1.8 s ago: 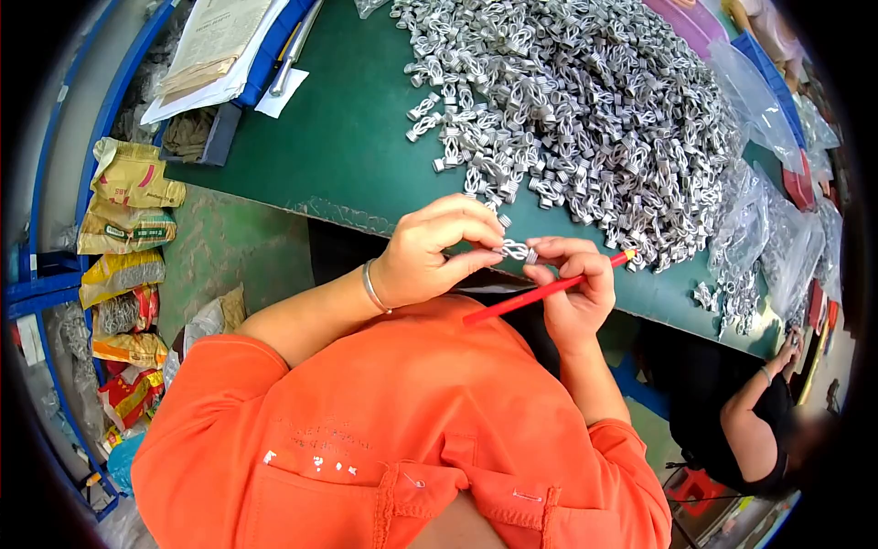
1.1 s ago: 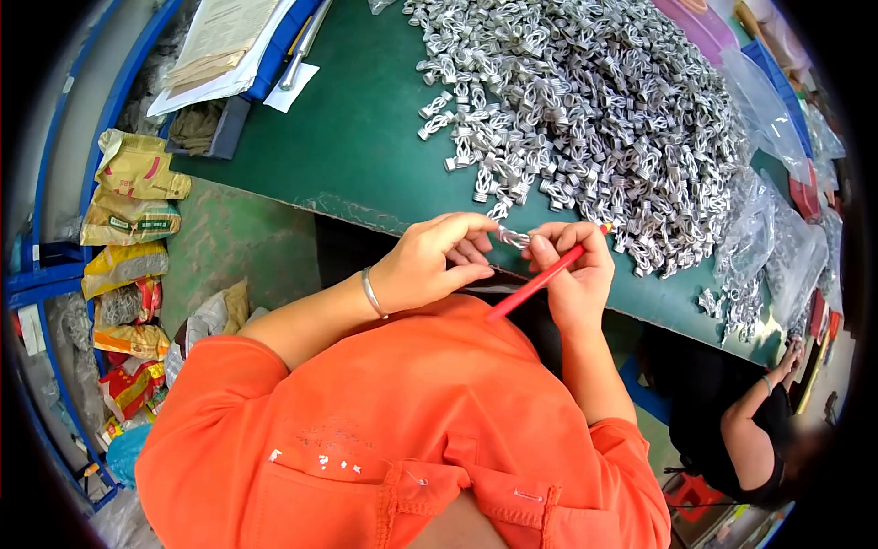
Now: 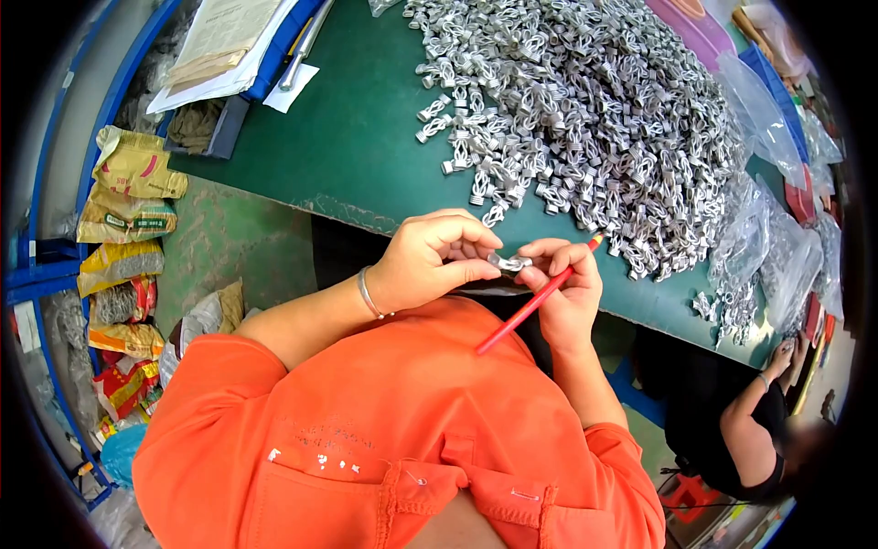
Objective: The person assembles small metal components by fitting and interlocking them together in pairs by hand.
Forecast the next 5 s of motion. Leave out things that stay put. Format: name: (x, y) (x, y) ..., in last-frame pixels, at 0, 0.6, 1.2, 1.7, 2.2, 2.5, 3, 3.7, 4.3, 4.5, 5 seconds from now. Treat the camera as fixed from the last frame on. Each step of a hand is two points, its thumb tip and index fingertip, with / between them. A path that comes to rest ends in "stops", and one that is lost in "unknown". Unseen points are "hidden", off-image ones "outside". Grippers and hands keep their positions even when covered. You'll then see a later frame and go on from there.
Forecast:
red pencil: (540, 295) (501, 249) (534, 286) (536, 289) (522, 295) (535, 218) (529, 259) (540, 271) (561, 258) (550, 281) (558, 279)
silver metal clasp: (494, 215) (474, 230) (486, 246) (485, 250) (471, 279) hidden hidden hidden hidden hidden hidden
silver metal clasp: hidden hidden hidden hidden hidden (517, 196) (490, 227) (472, 273) hidden hidden hidden
silver metal clasp: hidden hidden hidden hidden hidden hidden hidden hidden (516, 212) (507, 229) (476, 270)
left hand: (487, 264)/(494, 244) (451, 284)/(458, 275) (478, 260)/(486, 236) (476, 260)/(480, 237) (460, 286)/(463, 277) (454, 284)/(461, 272) (471, 237)/(479, 217) (455, 285)/(457, 273) (459, 240)/(466, 222) (480, 236)/(489, 214) (455, 267)/(463, 250)
right hand: (526, 265)/(551, 266) (505, 240)/(498, 235) (526, 239)/(526, 234) (515, 270)/(548, 264) (507, 272)/(531, 278) (521, 193)/(544, 198) (507, 234)/(532, 245) (516, 248)/(546, 248) (544, 212)/(565, 219) (532, 229)/(555, 230) (540, 241)/(565, 252)

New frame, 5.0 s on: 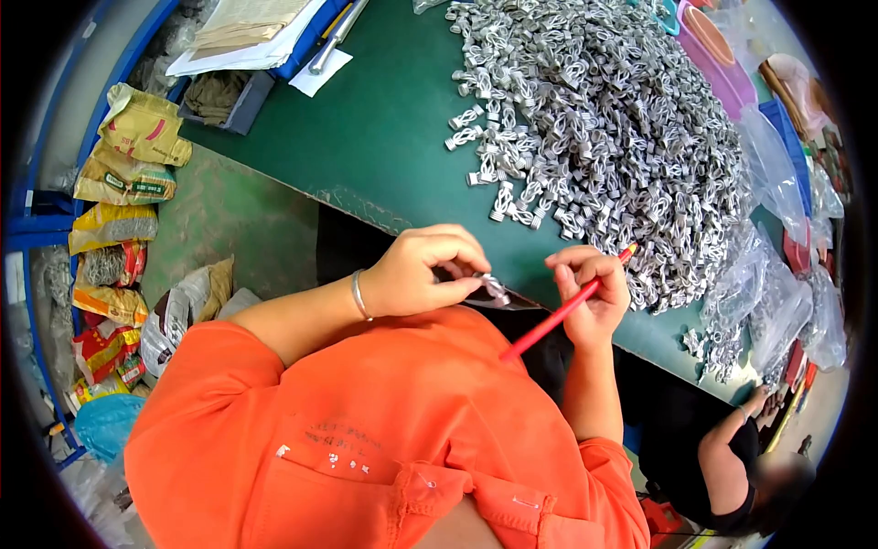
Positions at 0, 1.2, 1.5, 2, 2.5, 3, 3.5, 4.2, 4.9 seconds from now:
red pencil: (569, 305) (545, 274) (553, 309) (548, 314) (553, 295) (552, 290) (539, 244) (543, 262) (538, 286)
silver metal clasp: (492, 287) (476, 295) hidden hidden hidden hidden hidden hidden hidden
silver metal clasp: (523, 215) (526, 233) (523, 256) (479, 296) hidden hidden hidden hidden hidden
silver metal clasp: (502, 202) (502, 202) (502, 202) (502, 202) (504, 204) (522, 254) hidden hidden hidden
silver metal clasp: hidden hidden hidden hidden hidden (534, 197) (534, 197) (535, 201) (510, 250)
left hand: (472, 281)/(483, 266) (457, 303)/(470, 293) (481, 266)/(491, 240) (466, 300)/(475, 287) (489, 215)/(482, 200) (502, 261)/(507, 242) (456, 283)/(467, 273) (483, 236)/(492, 205) (489, 256)/(500, 230)
right hand: (557, 266)/(580, 279) (533, 256)/(550, 261) (547, 266)/(566, 267) (530, 285)/(557, 287) (547, 258)/(561, 262) (536, 270)/(571, 270) (524, 220)/(549, 222) (535, 223)/(557, 226) (517, 264)/(542, 269)

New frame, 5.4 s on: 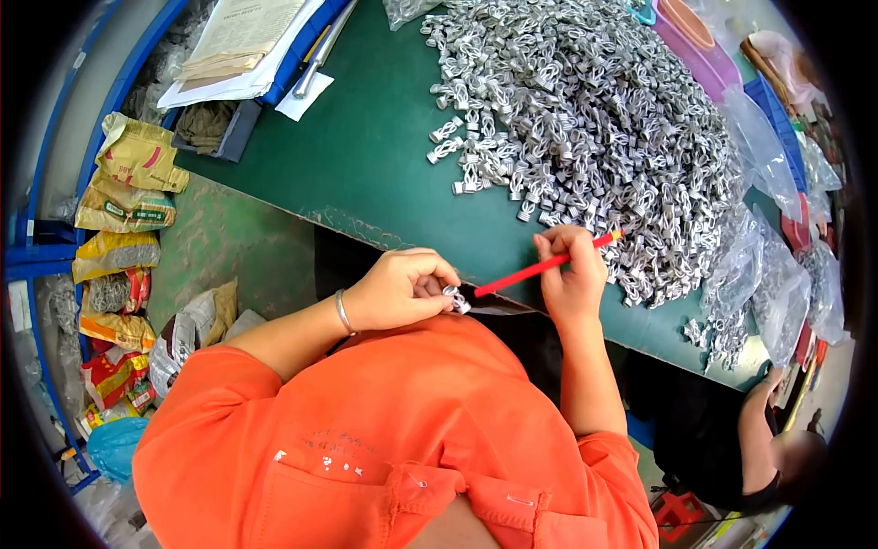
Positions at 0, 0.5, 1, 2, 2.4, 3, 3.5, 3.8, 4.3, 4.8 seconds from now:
red pencil: (547, 264) (544, 264) (543, 306) (499, 231) (540, 296) (561, 293) (577, 292) (591, 286) (566, 341) (539, 352)
silver metal clasp: (456, 298) (463, 280) hidden hidden hidden hidden hidden hidden hidden hidden
silver metal clasp: hidden (535, 215) (509, 257) hidden hidden hidden hidden hidden hidden hidden
silver metal clasp: hidden hidden hidden hidden hidden hidden hidden hidden (544, 295) (521, 309)
left hand: (444, 298)/(452, 284) (446, 284)/(450, 264) (470, 281)/(478, 260) (470, 205)/(474, 130) (489, 249)/(506, 215) (471, 239)/(476, 234) (534, 286)/(557, 263) (538, 267)/(549, 248) (524, 294)/(531, 278) (504, 311)/(509, 295)
right hand: (536, 239)/(558, 245) (538, 234)/(555, 239) (523, 271)/(548, 268) (485, 219)/(494, 188) (519, 267)/(537, 255) (554, 265)/(570, 272) (585, 262)/(598, 272) (600, 261)/(609, 273) (568, 292)/(579, 294) (521, 321)/(553, 339)

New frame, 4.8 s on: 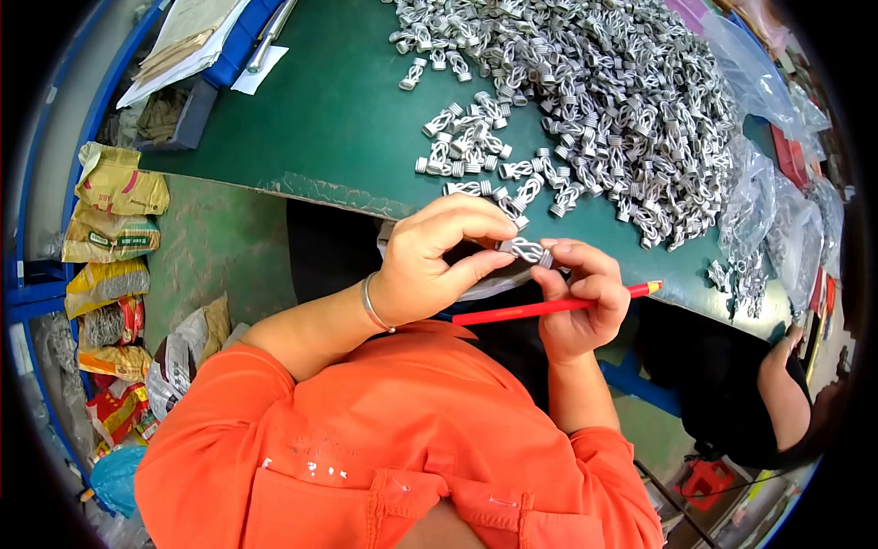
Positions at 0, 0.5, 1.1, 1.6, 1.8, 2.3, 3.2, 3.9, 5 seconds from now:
red pencil: (557, 305) (543, 260) (545, 291) (539, 241) (548, 284) (542, 286) (573, 285) (518, 207) (511, 244)
silver metal clasp: (510, 211) (518, 208) (498, 246) hidden hidden hidden hidden hidden hidden
silver metal clasp: (528, 191) (528, 191) (528, 191) (532, 190) (510, 217) (502, 242) hidden hidden hidden
silver metal clasp: (565, 200) (565, 200) (565, 200) (565, 200) (565, 200) (565, 200) (523, 224) hidden hidden
left hand: (504, 258)/(507, 233) (470, 263)/(478, 238) (477, 259)/(481, 237) (463, 255)/(469, 247) (472, 248)/(479, 205) (481, 260)/(481, 236) (490, 241)/(498, 209) (453, 256)/(458, 245) (439, 255)/(444, 239)
right hand: (528, 268)/(573, 285) (530, 226)/(549, 237) (517, 262)/(554, 269) (519, 211)/(547, 215) (522, 240)/(556, 251) (517, 251)/(549, 266) (553, 223)/(574, 232) (500, 184)/(517, 177) (494, 214)/(510, 214)

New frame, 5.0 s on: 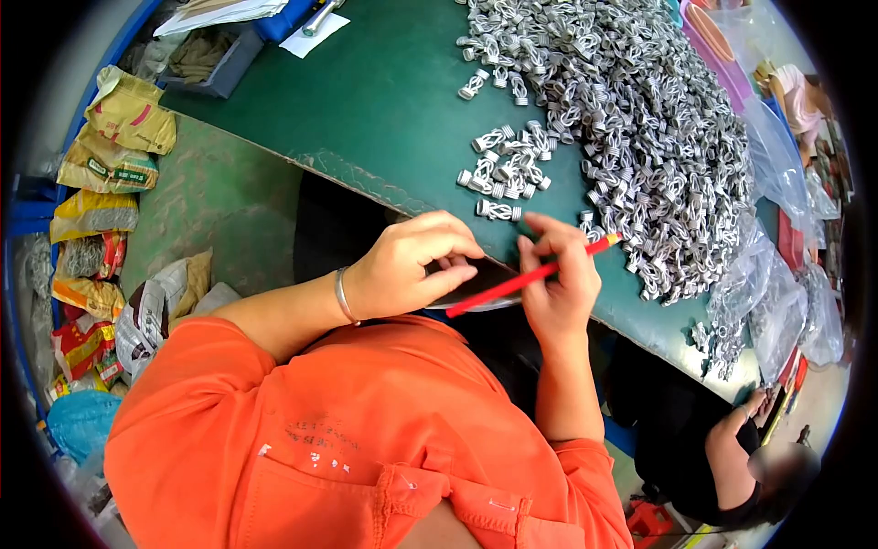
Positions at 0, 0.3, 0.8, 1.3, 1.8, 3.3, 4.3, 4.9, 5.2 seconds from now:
red pencil: (535, 274) (538, 273) (533, 314) (557, 319) (574, 326) (549, 322) (556, 291) (552, 254) (556, 260)
silver metal clasp: (498, 210) (509, 231) (502, 265) (485, 276) hidden hidden hidden hidden hidden
silver metal clasp: hidden hidden (589, 242) (589, 242) (556, 248) hidden hidden hidden hidden
silver metal clasp: hidden hidden (588, 224) (588, 224) (588, 224) (510, 273) hidden hidden hidden
silver metal clasp: hidden hidden hidden hidden hidden hidden (539, 228) (493, 260) hidden
left hand: (466, 270)/(475, 257) (468, 241)/(476, 218) (480, 268)/(491, 233) (476, 284)/(485, 268) (483, 268)/(498, 238) (496, 283)/(507, 263) (515, 243)/(528, 210) (490, 268)/(496, 256) (488, 260)/(496, 246)
right hand: (523, 242)/(542, 247) (522, 238)/(547, 251) (523, 276)/(548, 281) (541, 283)/(567, 299) (567, 269)/(593, 277) (524, 288)/(554, 300) (543, 250)/(570, 258) (540, 226)/(562, 230) (548, 226)/(572, 238)

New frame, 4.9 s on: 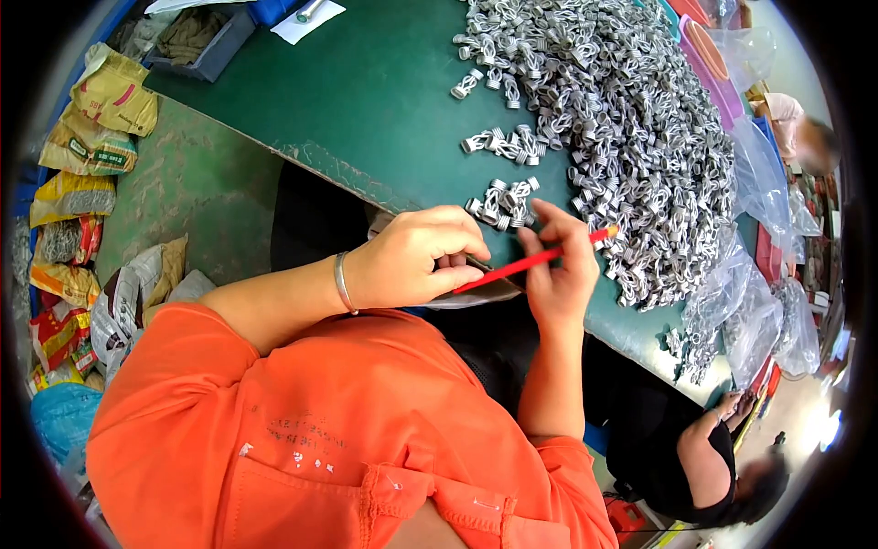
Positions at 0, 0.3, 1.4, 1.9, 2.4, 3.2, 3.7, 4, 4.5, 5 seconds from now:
red pencil: (535, 259) (538, 265) (545, 331) (539, 246) (546, 257) (542, 266) (533, 306) (529, 317) (506, 265) (520, 301)
silver metal clasp: hidden (526, 212) (500, 271) hidden hidden hidden hidden hidden hidden hidden
silver metal clasp: hidden hidden hidden (520, 189) (531, 207) (470, 269) hidden hidden hidden hidden
silver metal clasp: hidden hidden (517, 212) (517, 212) (517, 212) (517, 212) (508, 254) (502, 262) hidden hidden
silver metal clasp: hidden (483, 211) (483, 211) (483, 211) (483, 211) (483, 211) (483, 211) (483, 211) (485, 211) (491, 253)
left hand: (474, 271)/(480, 259) (471, 263)/(481, 250) (475, 267)/(485, 255) (455, 249)/(461, 243) (460, 242)/(471, 227) (461, 279)/(479, 263) (481, 261)/(492, 238) (479, 265)/(485, 242) (459, 249)/(467, 226) (471, 268)/(487, 229)
right hand: (524, 230)/(547, 236) (532, 231)/(556, 244) (524, 287)/(557, 293) (536, 202)/(554, 218) (563, 205)/(578, 217) (541, 235)/(556, 243) (515, 267)/(549, 281) (518, 273)/(546, 281) (495, 233)/(517, 240) (502, 266)/(538, 265)

